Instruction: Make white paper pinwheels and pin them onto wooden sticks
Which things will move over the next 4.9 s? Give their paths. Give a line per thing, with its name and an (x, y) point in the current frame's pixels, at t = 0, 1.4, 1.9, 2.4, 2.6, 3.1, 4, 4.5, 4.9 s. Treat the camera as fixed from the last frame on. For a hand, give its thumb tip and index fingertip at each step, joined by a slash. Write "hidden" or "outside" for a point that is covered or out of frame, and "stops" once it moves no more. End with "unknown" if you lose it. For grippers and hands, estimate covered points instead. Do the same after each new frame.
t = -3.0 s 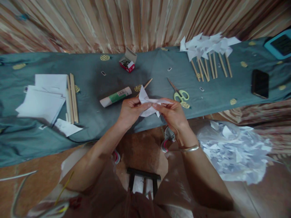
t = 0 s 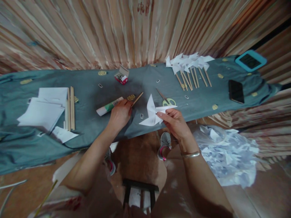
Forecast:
white paper pinwheel: (155, 113) (142, 127) (139, 128) (140, 127) (140, 127) (139, 127) (139, 125) (141, 123) (141, 125)
thin wooden stick: (135, 102) (128, 126) (128, 127) (129, 127) (129, 127) (129, 128) (128, 128) (128, 134) (129, 138)
left hand: (130, 109)/(132, 105) (123, 135)/(127, 131) (123, 136)/(129, 132) (122, 138)/(129, 132) (122, 140)/(129, 131) (117, 144)/(127, 131) (123, 138)/(129, 133) (126, 138)/(132, 136) (129, 141)/(133, 138)
right hand: (157, 114)/(157, 113) (149, 127)/(144, 125) (143, 127)/(141, 127) (144, 125)/(142, 125) (144, 125)/(141, 125) (141, 127)/(141, 124) (142, 122)/(141, 123) (142, 122)/(144, 124) (143, 123)/(144, 123)

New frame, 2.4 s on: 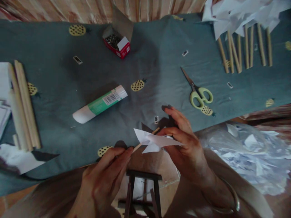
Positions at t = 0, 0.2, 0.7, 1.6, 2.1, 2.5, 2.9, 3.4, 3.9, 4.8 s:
white paper pinwheel: (155, 141) (153, 141) (153, 141) (151, 138) (155, 133) (155, 136) (156, 136) (155, 134) (155, 132) (153, 132)
thin wooden stick: (136, 148) (137, 147) (136, 147) (136, 151) (137, 170) (137, 175) (139, 178) (134, 192) (141, 194) (144, 191)
left hand: (125, 164)/(135, 151) (124, 167)/(135, 150) (117, 169)/(133, 150) (126, 164)/(135, 151) (131, 165)/(141, 159) (137, 169)/(143, 160) (140, 172)/(144, 163) (145, 176)/(145, 161) (151, 177)/(153, 170) (154, 177)/(155, 169)
right hand: (161, 137)/(157, 137) (161, 137)/(156, 138) (155, 141)/(156, 136) (157, 133)/(155, 133) (157, 133)/(160, 134) (159, 133)/(159, 133) (160, 134)/(158, 131) (157, 130)/(155, 129) (157, 131)/(156, 129) (152, 130)/(154, 124)

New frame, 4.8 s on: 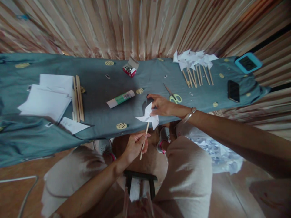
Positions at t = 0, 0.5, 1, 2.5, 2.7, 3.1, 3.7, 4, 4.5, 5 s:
white paper pinwheel: (149, 117) (149, 116) (149, 116) (158, 86) (157, 86) (157, 86) (163, 92) (161, 94) (160, 92) (155, 89)
thin wooden stick: (145, 138) (146, 138) (145, 138) (151, 109) (150, 109) (149, 110) (151, 113) (151, 112) (148, 108) (139, 102)
small metal thumbtack: hidden hidden hidden (158, 85) (157, 86) (157, 86) (163, 92) (162, 95) (161, 92) (155, 89)
left hand: (150, 134)/(150, 138) (150, 134)/(151, 137) (150, 133)/(151, 136) (157, 105)/(155, 109) (156, 105)/(155, 109) (155, 105)/(154, 109) (157, 110)/(156, 114) (155, 112)/(154, 116) (151, 109)/(150, 112) (141, 103)/(142, 101)

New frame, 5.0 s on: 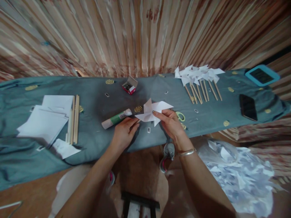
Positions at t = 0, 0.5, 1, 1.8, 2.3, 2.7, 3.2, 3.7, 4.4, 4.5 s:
white paper pinwheel: (152, 112) (154, 106) (150, 108) (140, 113) (143, 116) (143, 116) (142, 115) (141, 114) (142, 117) (142, 117)
thin wooden stick: (136, 124) (118, 129) stops
small metal thumbtack: (153, 112) (154, 107) (150, 110) (141, 114) (144, 118) (145, 117) (145, 117) (159, 111) (143, 115) (143, 116)
left hand: (138, 124)/(140, 120) (144, 119)/(136, 107) (151, 113)/(149, 112) (140, 115)/(138, 115) (143, 119)/(141, 119) (145, 119)/(143, 119) (145, 120)/(144, 119) (142, 117)/(140, 117) (142, 120)/(142, 122) (143, 120)/(143, 121)
right hand: (153, 113)/(156, 114) (156, 108)/(158, 109) (151, 111)/(153, 111) (153, 109)/(153, 109) (148, 118)/(150, 113) (147, 118)/(148, 115) (146, 119)/(147, 119) (156, 114)/(158, 114) (146, 115)/(148, 118) (145, 115)/(148, 119)

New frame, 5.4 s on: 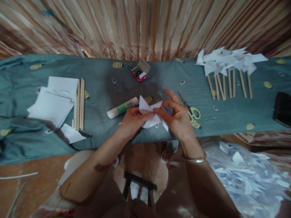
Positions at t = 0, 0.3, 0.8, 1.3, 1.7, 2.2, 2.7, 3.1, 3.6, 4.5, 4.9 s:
white paper pinwheel: (152, 113) (152, 113) (152, 113) (153, 112) (144, 104) (143, 103) (147, 106) (151, 113) (152, 114) (153, 115) (151, 111)
small metal thumbtack: (154, 110) hidden hidden hidden (167, 109) (166, 109) (166, 106) (154, 111) hidden hidden hidden
left hand: (156, 114)/(154, 115) (156, 114)/(154, 114) (157, 114)/(154, 114) (153, 113)/(150, 114) (144, 105)/(142, 105) (143, 106)/(142, 105) (147, 109)/(145, 109) (152, 115)/(151, 115) (154, 114)/(153, 114) (155, 115)/(153, 114) (151, 112)/(149, 111)
right hand: (155, 110)/(158, 111) (155, 110)/(158, 106) (154, 109)/(161, 95) unknown

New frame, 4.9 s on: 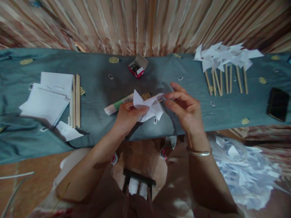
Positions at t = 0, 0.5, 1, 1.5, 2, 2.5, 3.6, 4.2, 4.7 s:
white paper pinwheel: (149, 107) (144, 102) (145, 102) (144, 101) (145, 102) (146, 103) (146, 104) (147, 104) (149, 108)
small metal thumbtack: hidden (166, 105) (159, 106) (148, 107) (147, 105) (148, 106) (149, 106) (150, 104) (150, 107)
left hand: (149, 108)/(147, 107) (144, 104)/(142, 105) (144, 103)/(143, 104) (145, 104)/(146, 104) (149, 104)/(147, 105) (149, 105)/(147, 106) (148, 107)/(147, 107) (151, 106)/(148, 105) (154, 109)/(149, 110)
right hand: (166, 102)/(165, 101) (170, 105)/(166, 105) (169, 105)/(164, 106) (153, 110)/(149, 109) (153, 108)/(149, 108) (152, 108)/(151, 108) (152, 108)/(152, 109) (152, 107)/(155, 104) (151, 109)/(153, 109)

